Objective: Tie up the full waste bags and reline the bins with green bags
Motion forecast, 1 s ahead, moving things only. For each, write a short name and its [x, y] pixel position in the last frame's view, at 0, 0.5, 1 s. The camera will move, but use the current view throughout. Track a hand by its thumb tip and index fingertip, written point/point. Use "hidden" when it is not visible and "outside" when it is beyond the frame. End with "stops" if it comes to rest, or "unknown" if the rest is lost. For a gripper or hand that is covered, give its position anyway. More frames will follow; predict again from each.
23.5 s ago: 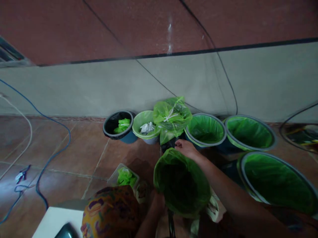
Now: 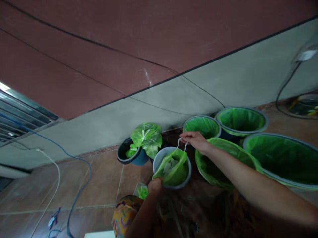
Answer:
left hand: [165, 184]/[164, 183] [155, 171]/[159, 168] [151, 159]/[156, 155]

